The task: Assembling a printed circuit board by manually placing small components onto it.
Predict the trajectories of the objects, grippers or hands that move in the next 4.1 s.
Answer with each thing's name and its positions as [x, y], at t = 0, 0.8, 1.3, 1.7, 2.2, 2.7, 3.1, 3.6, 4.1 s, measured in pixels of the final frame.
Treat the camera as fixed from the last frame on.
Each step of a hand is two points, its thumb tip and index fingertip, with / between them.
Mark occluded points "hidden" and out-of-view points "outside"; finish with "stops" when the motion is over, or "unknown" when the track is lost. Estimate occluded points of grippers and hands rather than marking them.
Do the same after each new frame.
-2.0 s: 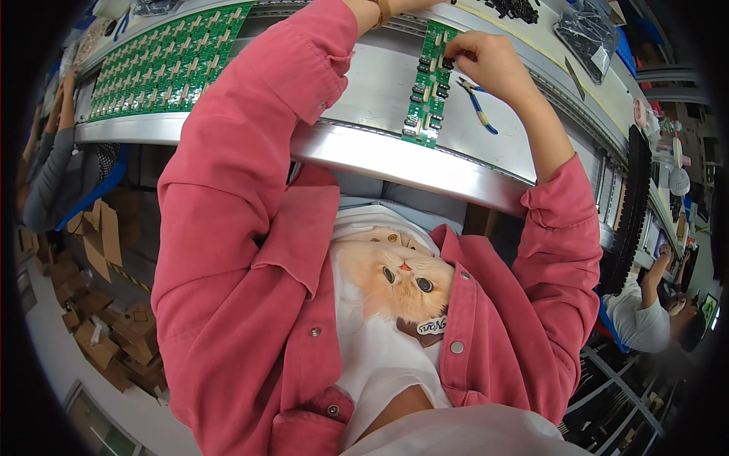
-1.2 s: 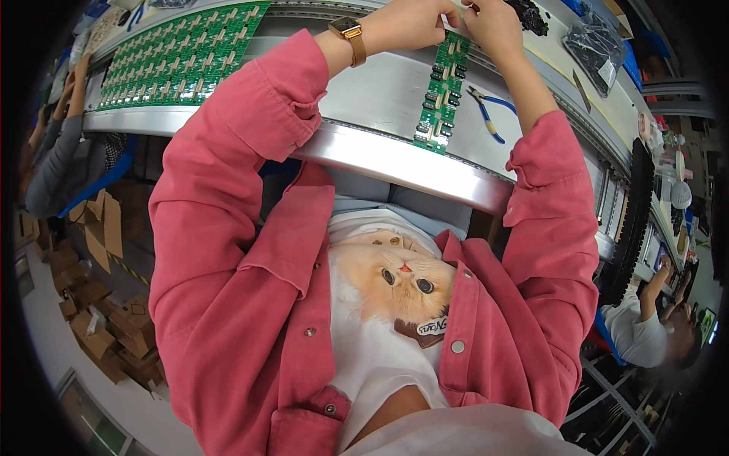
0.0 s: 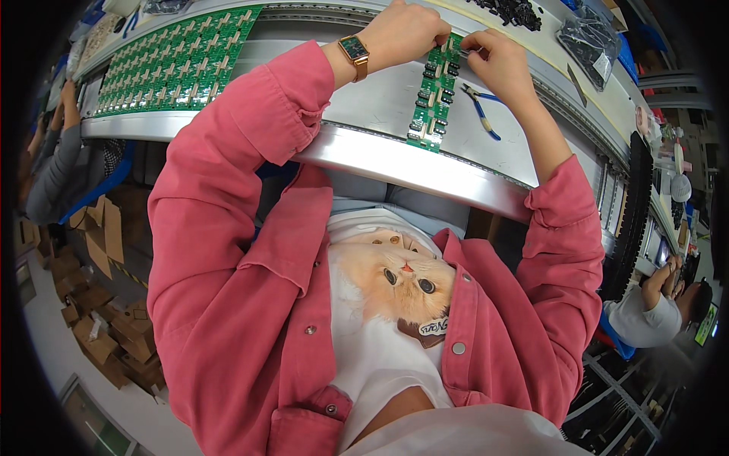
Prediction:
small black capacitor: hidden hidden hidden hidden [442, 20] [453, 40] [459, 44] [454, 46] [456, 50]
left hand: [434, 44]/[428, 44] outside outside outside [437, 24]/[437, 23] [443, 38]/[444, 35] [449, 39]/[450, 38] [446, 39]/[446, 38] [445, 42]/[445, 41]
right hand: [474, 55]/[465, 47] [472, 44]/[464, 37] [467, 47]/[459, 42] [465, 47]/[457, 42] [471, 8]/[470, 10] [483, 4]/[483, 4] [488, 6]/[486, 9] [480, 3]/outside [477, 17]/[470, 10]

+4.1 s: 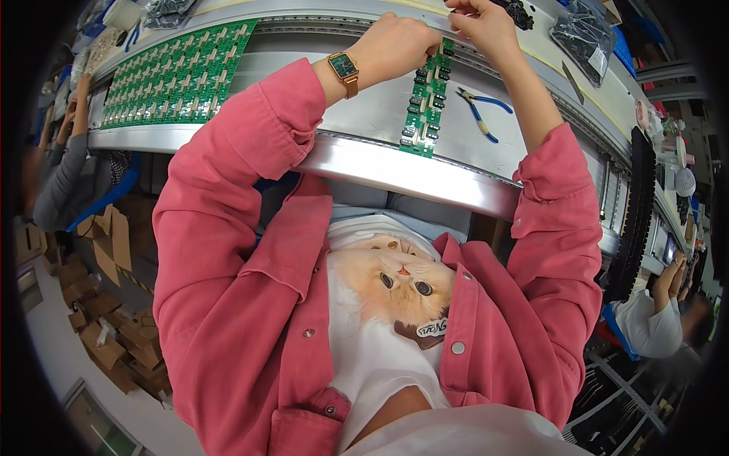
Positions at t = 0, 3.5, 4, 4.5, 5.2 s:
narrow green circuit board: [428, 97] [407, 90] [409, 89] [616, 152] [634, 241]
right hand: [451, 21]/[446, 15] [383, 72]/[401, 51] [389, 68]/[409, 44] [617, 126]/[641, 120] [641, 198]/[645, 211]

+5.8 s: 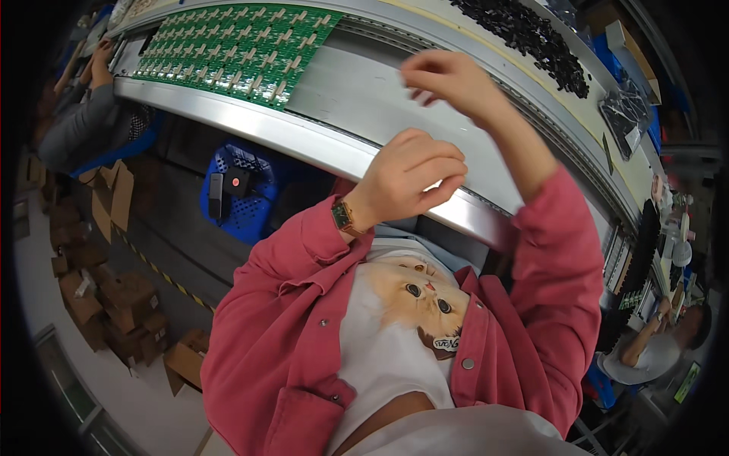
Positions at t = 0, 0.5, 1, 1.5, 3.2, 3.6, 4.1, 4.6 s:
narrow green circuit board: [295, 57] [297, 58] [450, 92] [515, 146] [502, 144] stops
left hand: [453, 175]/[462, 169] [393, 145]/[399, 135] [471, 180]/[473, 173] [517, 181]/[529, 181] [529, 190]/[545, 177] [556, 74]/[553, 69] [547, 76]/[544, 72] [534, 170]/[535, 161]
right hand: [405, 79]/[401, 80] [282, 51]/[286, 58] [481, 83]/[480, 91] [558, 156]/[559, 165] [580, 143]/[577, 143] [593, 106]/[595, 100] [569, 172]/[569, 157] [529, 206]/[527, 196]

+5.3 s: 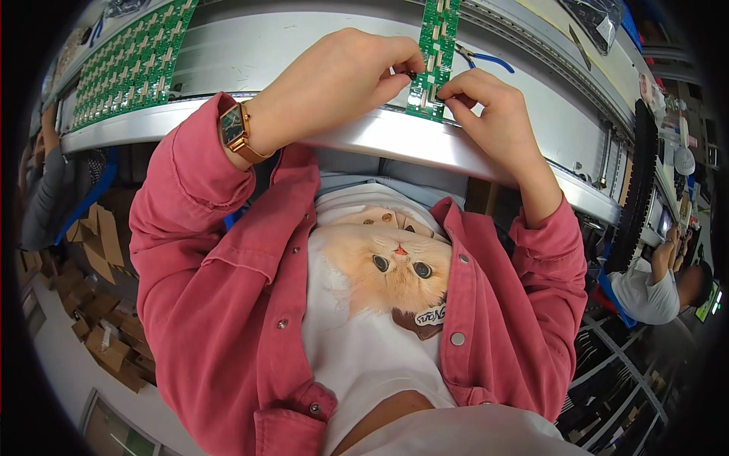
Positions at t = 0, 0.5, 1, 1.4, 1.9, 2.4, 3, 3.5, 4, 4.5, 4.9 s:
small black capacitor: [412, 75] [422, 82] [419, 87] [419, 88] [415, 94] stops
small black capacitor: hidden hidden hidden hidden hidden [464, 45] [444, 88] [443, 91] [448, 88] stops
small black capacitor: hidden hidden hidden hidden hidden hidden hidden hidden hidden [446, 78] [437, 111]
left hand: [391, 78]/[405, 70] [443, 80]/[457, 75] [460, 89]/[469, 84] [461, 89]/[468, 84] [432, 29]/[436, 15] outside outside outside outside [439, 85]/[446, 75] [427, 114]/[432, 109]
right hand: [454, 102]/[445, 95] outside outside outside outside [483, 55]/[469, 36] [463, 96]/[449, 84] [461, 99]/[449, 92] [482, 73]/[471, 65] [516, 1]/outside outside

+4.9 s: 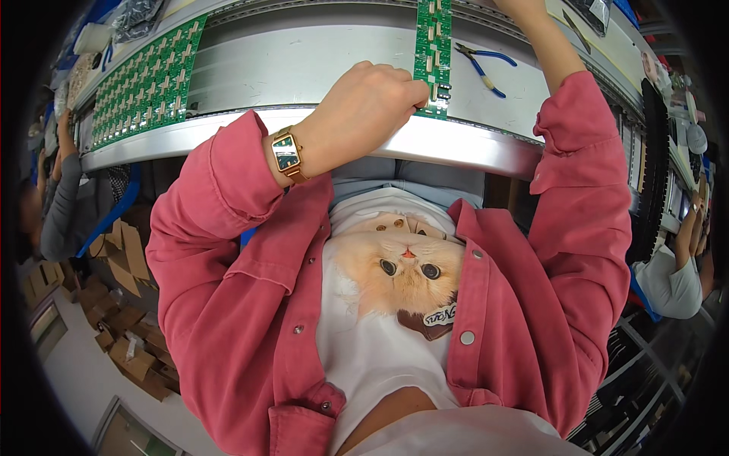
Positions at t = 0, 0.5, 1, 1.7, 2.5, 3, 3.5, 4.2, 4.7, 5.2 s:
small black capacitor: hidden hidden hidden [456, 35] [453, 111] [489, 99] [483, 94] [440, 63] [439, 59] [447, 59]
left hand: [407, 108]/[411, 103] [406, 108]/[410, 103] [406, 109]/[409, 105] [408, 109]/[412, 105] [407, 98]/[415, 92] outside outside [402, 30]/[407, 26] [395, 42]/[409, 31] [390, 45]/[404, 37]
right hand: outside outside [490, 0]/outside [459, 37]/[451, 31] [465, 115]/[458, 104] [493, 102]/[486, 84] [489, 102]/[486, 81] [452, 61]/[442, 51] [450, 57]/[439, 52] [473, 35]/[455, 28]

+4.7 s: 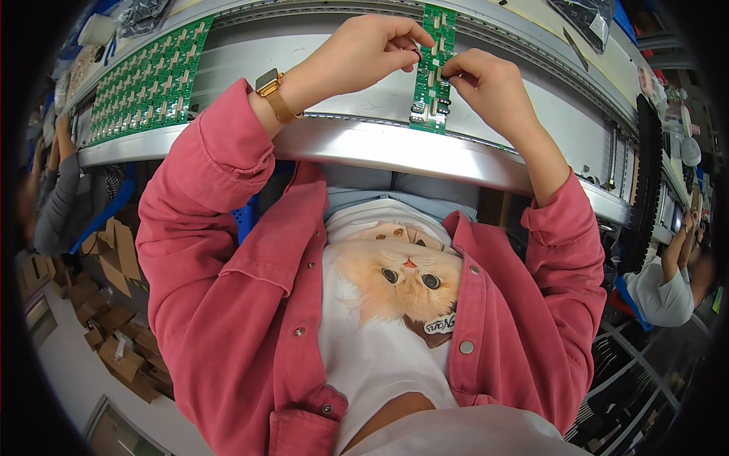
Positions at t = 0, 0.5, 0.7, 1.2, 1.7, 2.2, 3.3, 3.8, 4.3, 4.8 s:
small black capacitor: [417, 52] [419, 57] [431, 62] [437, 72] [439, 72] [427, 74] [427, 74] hidden hidden hidden
small black capacitor: hidden hidden hidden hidden hidden [464, 45] [458, 69] stops
small black capacitor: hidden hidden hidden hidden hidden hidden [433, 35] [434, 75] [433, 84] [429, 80]
left hand: [407, 62]/[420, 52] [403, 65]/[416, 58] [416, 65]/[426, 60] [433, 71]/[436, 67] [430, 73]/[432, 68] outside [428, 42]/[432, 36] [431, 77]/[438, 71] [428, 86]/[430, 81] [417, 73]/[420, 64]
right hand: [458, 79]/[447, 73] [481, 58]/[465, 50] [499, 16]/[488, 5] outside [514, 1]/outside [473, 51]/[463, 39] [496, 27]/[489, 21] [519, 8]/[519, 5] [515, 10]/[514, 8] [492, 12]/[488, 7]

